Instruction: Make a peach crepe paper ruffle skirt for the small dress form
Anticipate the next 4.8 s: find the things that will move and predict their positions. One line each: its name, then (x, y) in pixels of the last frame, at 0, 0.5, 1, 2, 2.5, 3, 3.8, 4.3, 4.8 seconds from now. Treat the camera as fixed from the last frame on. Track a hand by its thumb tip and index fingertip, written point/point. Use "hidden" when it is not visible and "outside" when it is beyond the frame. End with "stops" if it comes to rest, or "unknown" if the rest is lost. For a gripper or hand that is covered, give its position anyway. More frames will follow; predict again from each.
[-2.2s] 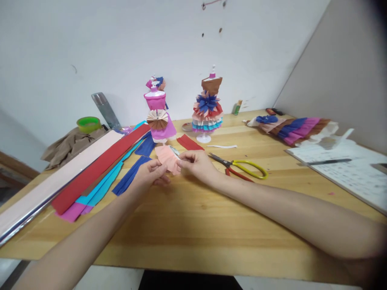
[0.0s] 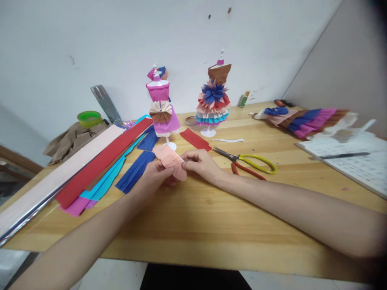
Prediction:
peach crepe paper ruffle: (171, 161) (170, 165) (170, 172) (169, 170) (170, 163) (170, 155) (172, 157) (170, 159) (169, 182)
white tape roll: hidden hidden (173, 160) (173, 160) hidden hidden hidden hidden (165, 170)
left hand: (180, 165)/(179, 170) (173, 159)/(178, 167) (177, 166)/(177, 167) (176, 163)/(174, 166) (170, 154)/(175, 166) (186, 174)/(177, 180) (179, 167)/(179, 175) (187, 178)/(182, 182) (153, 152)/(155, 159)
right hand: (182, 165)/(180, 168) (180, 167)/(181, 172) (182, 175)/(180, 177) (176, 167)/(189, 175) (178, 161)/(188, 170) (181, 154)/(190, 165) (181, 155)/(190, 165) (181, 157)/(190, 166) (177, 170)/(178, 175)

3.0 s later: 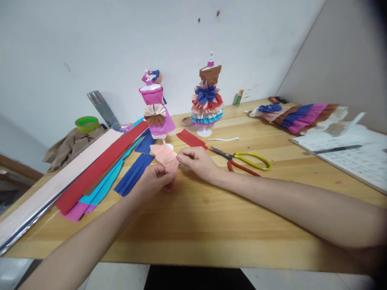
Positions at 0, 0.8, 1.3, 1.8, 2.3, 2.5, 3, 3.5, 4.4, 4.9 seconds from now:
peach crepe paper ruffle: (166, 157) (168, 159) (167, 161) (166, 184) (165, 197) (163, 197) (166, 157) (157, 150) (161, 154) (170, 146)
white tape roll: hidden hidden hidden (162, 172) (162, 185) (160, 179) (154, 167) (148, 160) (152, 160) (159, 157)
red and yellow scissors: (235, 160) (235, 160) (235, 160) (235, 160) (235, 160) (235, 160) (235, 160) (231, 161) (215, 149) (205, 133)
left hand: (182, 175)/(174, 182) (175, 168)/(176, 176) (183, 179)/(179, 184) (149, 155)/(151, 161) (171, 182)/(154, 187) (172, 178)/(158, 186) (160, 162)/(167, 164) (151, 153)/(147, 160) (152, 155)/(148, 153) (166, 151)/(161, 159)
right hand: (177, 156)/(186, 166) (177, 157)/(187, 166) (177, 158)/(186, 167) (173, 171)/(174, 176) (173, 176)/(170, 177) (170, 168)/(163, 164) (213, 156)/(217, 161) (245, 167)/(235, 160) (221, 162)/(215, 156) (222, 154)/(207, 157)

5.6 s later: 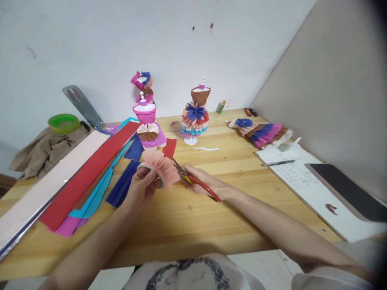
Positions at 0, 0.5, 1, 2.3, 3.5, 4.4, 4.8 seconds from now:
right hand: (189, 188)/(186, 181) (190, 191)/(187, 182) (185, 190)/(185, 181) (182, 186)/(184, 182) (183, 187)/(183, 182) stops

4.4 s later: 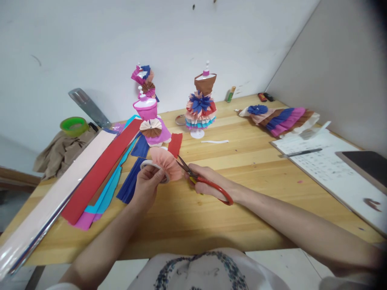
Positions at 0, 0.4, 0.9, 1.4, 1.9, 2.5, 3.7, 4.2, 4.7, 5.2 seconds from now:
peach crepe paper ruffle: (167, 163) (169, 163) (166, 164) (182, 160) (185, 151) (181, 148) (172, 143) stops
white tape roll: (155, 172) (155, 171) (155, 169) (167, 166) (169, 157) (168, 155) (159, 154) stops
red and yellow scissors: (198, 179) (197, 178) (217, 157) (202, 152) (201, 138) (210, 129) (201, 151) stops
left hand: (165, 169)/(162, 174) (167, 172)/(163, 175) (164, 171)/(163, 167) (182, 170)/(176, 172) (177, 150)/(180, 156) (173, 146)/(172, 158) (162, 144)/(163, 155) stops
right hand: (190, 186)/(190, 181) (189, 186)/(190, 181) (206, 170)/(204, 160) (186, 168)/(191, 151) (191, 150)/(188, 137) (199, 138)/(199, 133) (190, 157)/(197, 160) (189, 156)/(197, 160) (189, 159)/(199, 159) (192, 160)/(200, 159)

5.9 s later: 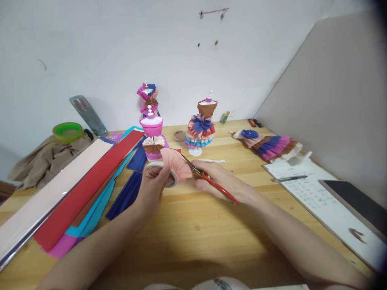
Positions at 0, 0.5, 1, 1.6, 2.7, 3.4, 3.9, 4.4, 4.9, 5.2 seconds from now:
right hand: (190, 182)/(199, 179) (190, 180)/(199, 179) (191, 179)/(200, 180) (194, 182)/(200, 181) (190, 180)/(195, 179) (189, 178)/(203, 181) (193, 179)/(206, 181) (193, 177)/(203, 182) stops

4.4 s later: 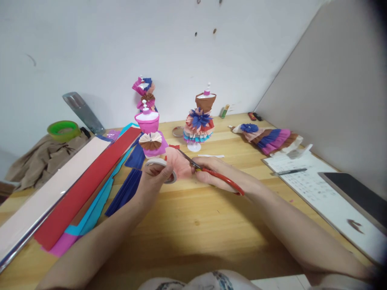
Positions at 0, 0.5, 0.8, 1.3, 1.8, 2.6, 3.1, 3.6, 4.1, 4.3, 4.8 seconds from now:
peach crepe paper ruffle: (179, 164) (179, 163) (179, 163) (180, 164) (180, 166) (182, 169) (183, 171) (183, 172) (183, 172) (182, 173) (185, 176)
left hand: (174, 165)/(171, 176) (174, 165)/(171, 177) (174, 166)/(171, 176) (175, 167)/(173, 177) (175, 165)/(171, 178) (176, 166)/(173, 179) (178, 168)/(175, 180) (178, 167)/(173, 180) (178, 167)/(172, 181) (177, 167)/(171, 179) (182, 173)/(177, 185)
right hand: (191, 174)/(202, 178) (191, 173)/(202, 177) (190, 175)/(201, 177) (189, 174)/(201, 177) (191, 173)/(202, 177) (195, 176)/(202, 178) (193, 174)/(201, 178) (195, 175)/(210, 177) (195, 176)/(210, 178) (196, 176)/(209, 178) (199, 176)/(206, 179)

